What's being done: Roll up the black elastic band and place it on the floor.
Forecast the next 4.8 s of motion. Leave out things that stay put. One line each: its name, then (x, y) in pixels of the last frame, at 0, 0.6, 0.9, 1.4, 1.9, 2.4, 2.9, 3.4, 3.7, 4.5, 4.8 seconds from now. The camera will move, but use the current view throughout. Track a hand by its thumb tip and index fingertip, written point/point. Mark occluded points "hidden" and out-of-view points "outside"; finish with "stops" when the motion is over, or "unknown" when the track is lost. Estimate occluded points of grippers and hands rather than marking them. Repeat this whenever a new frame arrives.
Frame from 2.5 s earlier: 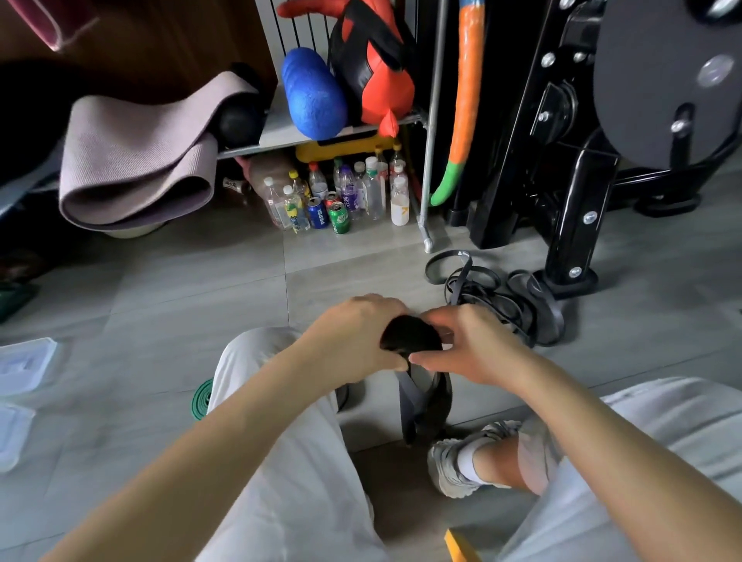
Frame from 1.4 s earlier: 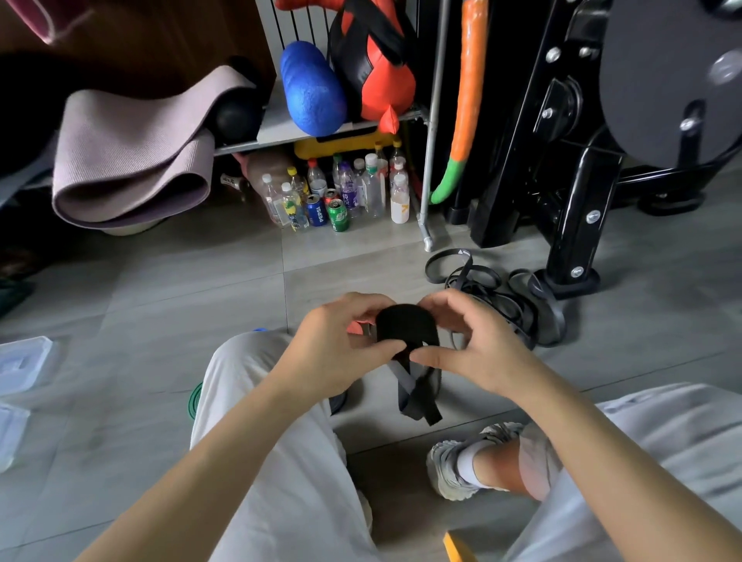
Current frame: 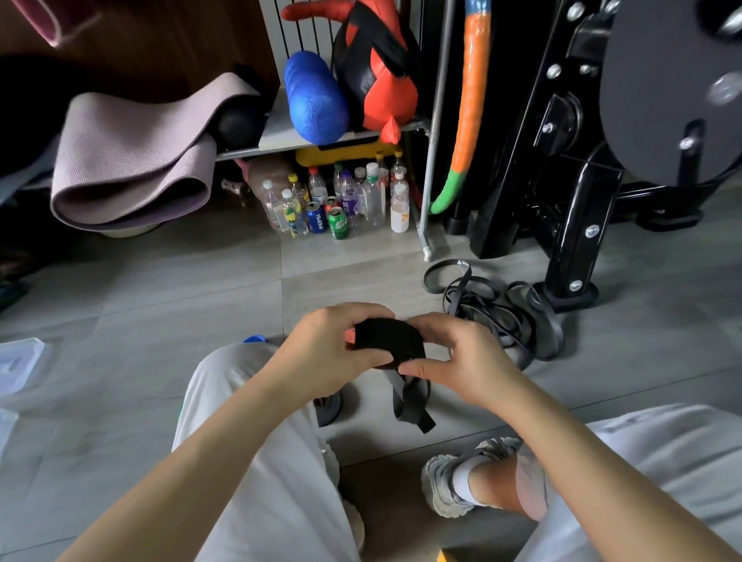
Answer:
wide black elastic band: (392, 343) (384, 344) (380, 337) (379, 344) (362, 341) (352, 326) (345, 320) (338, 320) (347, 310) (336, 321) (338, 322)
left hand: (391, 353)/(408, 320) (379, 354)/(392, 320) (374, 346)/(385, 320) (373, 356)/(381, 317) (352, 355)/(356, 318) (348, 341)/(347, 305) (344, 333)/(334, 299) (326, 329)/(325, 297) (334, 321)/(336, 296) (333, 333)/(342, 291) (336, 341)/(342, 299)
right hand: (396, 370)/(396, 324) (395, 375)/(389, 328) (404, 359)/(390, 323) (389, 373)/(384, 336) (375, 367)/(369, 332) (367, 352)/(367, 316) (359, 341)/(355, 304) (360, 350)/(354, 312) (359, 334)/(361, 300) (355, 340)/(347, 312) (355, 356)/(349, 315)

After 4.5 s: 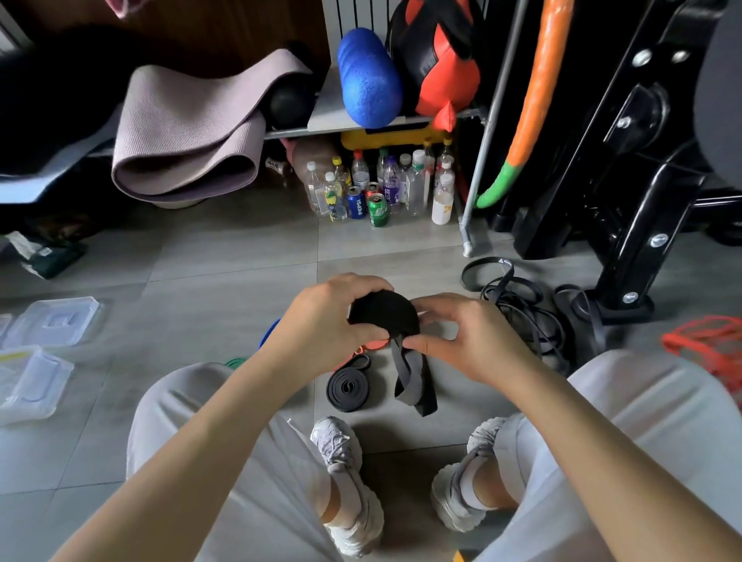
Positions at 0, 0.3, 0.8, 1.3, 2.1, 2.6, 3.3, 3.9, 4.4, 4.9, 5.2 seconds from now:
wide black elastic band: (385, 316) (388, 318) (382, 318) (389, 319) (399, 286) (402, 236) (403, 182) (407, 202) (411, 267) (388, 246) (376, 249)
left hand: (381, 329)/(394, 286) (384, 337)/(395, 295) (374, 335)/(382, 292) (385, 335)/(383, 283) (392, 305)/(390, 257) (388, 249)/(405, 182) (398, 203)/(379, 135) (399, 210)/(414, 130) (406, 287)/(427, 206) (387, 259)/(381, 189) (376, 262)/(353, 202)
right hand: (403, 338)/(396, 308) (400, 354)/(399, 312) (409, 345)/(410, 315) (400, 344)/(396, 313) (413, 309)/(407, 268) (425, 278)/(418, 233) (427, 216)/(423, 179) (432, 245)/(429, 187) (416, 282)/(413, 240) (410, 278)/(407, 217) (395, 274)/(388, 218)

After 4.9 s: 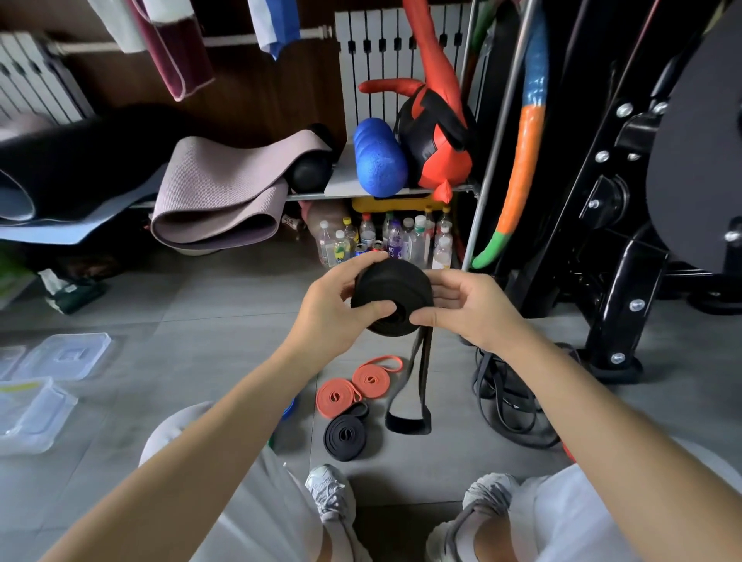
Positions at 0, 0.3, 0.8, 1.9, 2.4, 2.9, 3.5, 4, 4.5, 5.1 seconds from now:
wide black elastic band: (392, 295) (382, 298) (362, 310) (323, 292) (313, 291) (314, 280) (322, 298) (333, 302) (333, 312) (328, 264)
left hand: (390, 306)/(388, 252) (382, 308)/(365, 260) (356, 315)/(361, 266) (315, 307)/(310, 253) (297, 299)/(308, 250) (307, 300)/(282, 264) (315, 303)/(323, 251) (329, 313)/(309, 275) (319, 320)/(327, 270) (316, 272)/(291, 236)
right hand: (408, 321)/(407, 273) (396, 318)/(392, 274) (387, 340)/(381, 304) (351, 307)/(340, 273) (344, 312)/(333, 279) (344, 294)/(337, 264) (349, 317)/(340, 285) (358, 306)/(344, 268) (352, 318)/(369, 284) (359, 279)/(365, 242)

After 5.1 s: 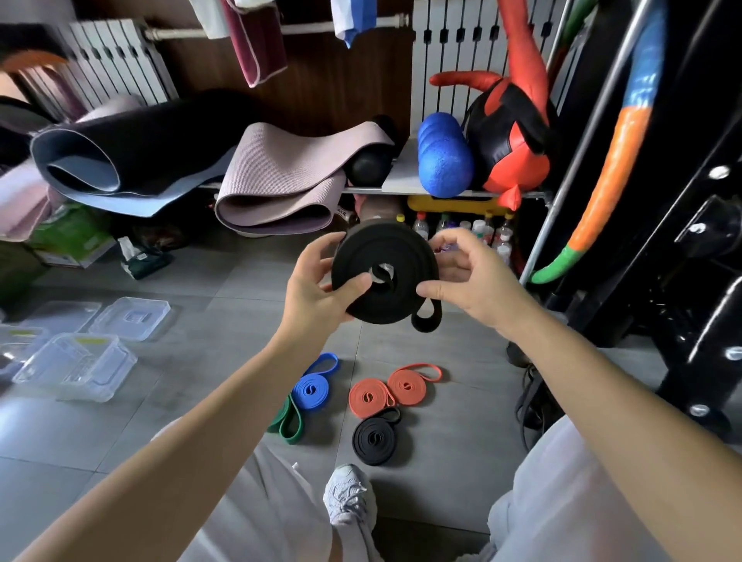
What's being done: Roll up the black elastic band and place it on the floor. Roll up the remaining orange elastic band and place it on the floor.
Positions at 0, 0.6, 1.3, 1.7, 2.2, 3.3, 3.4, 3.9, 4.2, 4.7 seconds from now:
wide black elastic band: (385, 272) (421, 285) (425, 441) (420, 440) (437, 421) (416, 433) stops
loose orange elastic band: hidden (664, 512) (664, 512) (664, 512) (664, 512) (569, 476) (545, 434) (496, 309) (452, 271) (403, 350)
left hand: (370, 279)/(349, 237) (411, 285)/(399, 271) (417, 437)/(414, 436) (407, 438)/(401, 440) (437, 426)/(436, 418) (584, 508)/(558, 483) (586, 477)/(566, 471) (488, 306)/(492, 303) (449, 273)/(451, 271) (390, 349)/(378, 337)
right hand: (416, 291)/(428, 252) (445, 299)/(450, 279) (441, 438)/(438, 430) (435, 437)/(435, 426) (454, 420)/(453, 411) (566, 430)/(564, 428) (548, 396)/(548, 392) (525, 295)/(529, 295) (474, 255)/(480, 257) (430, 351)/(447, 348)

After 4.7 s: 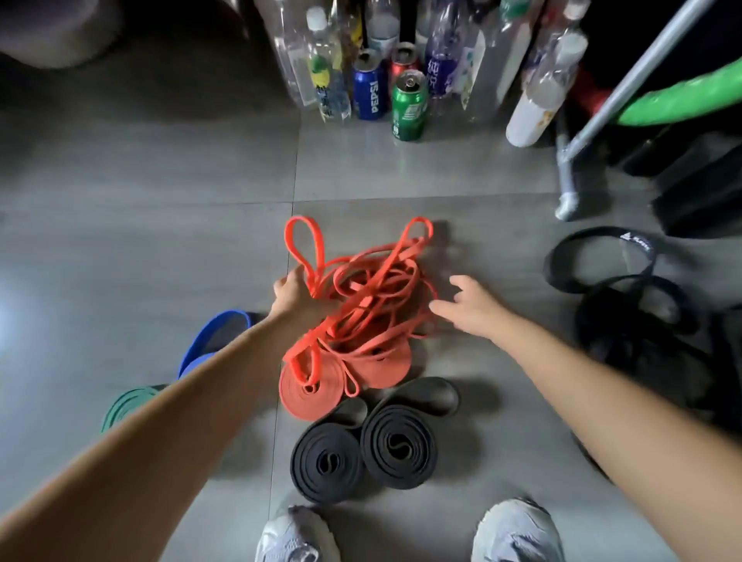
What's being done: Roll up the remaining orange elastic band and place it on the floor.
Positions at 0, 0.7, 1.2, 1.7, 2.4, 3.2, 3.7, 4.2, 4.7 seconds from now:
loose orange elastic band: (365, 295) (352, 288) (347, 276) (219, 164) hidden hidden hidden (563, 328) (472, 356)
left hand: (339, 305)/(317, 276) (350, 347)/(354, 338) (328, 266)/(331, 258) unknown
right hand: (418, 303)/(448, 282) (413, 358)/(404, 318) (399, 267)/(393, 261) (224, 75)/(226, 45) unknown

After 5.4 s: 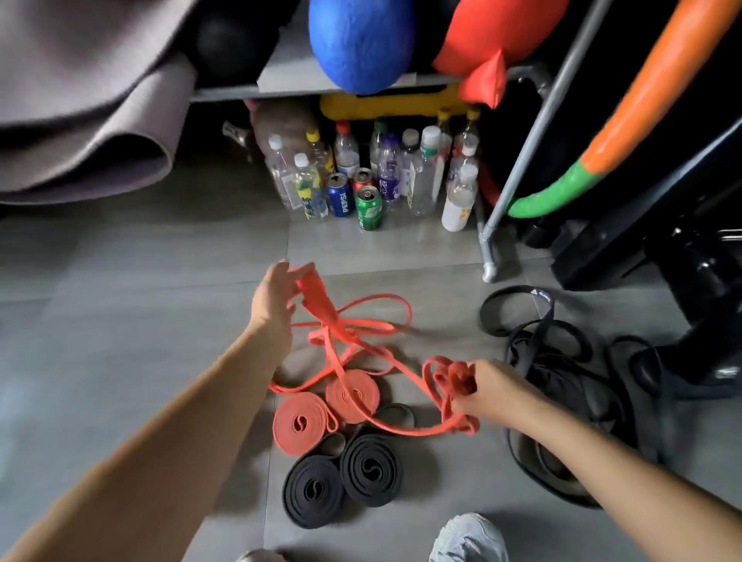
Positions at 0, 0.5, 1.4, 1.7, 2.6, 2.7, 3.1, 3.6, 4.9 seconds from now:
loose orange elastic band: (394, 365) (406, 384) (424, 275) (375, 353) outside hidden hidden hidden hidden
left hand: (288, 266)/(314, 268) (224, 167)/(280, 177) (381, 181)/(416, 234) (86, 109)/(174, 210) unknown
right hand: (457, 401)/(462, 404) (473, 384)/(485, 384) (457, 244)/(443, 230) unknown

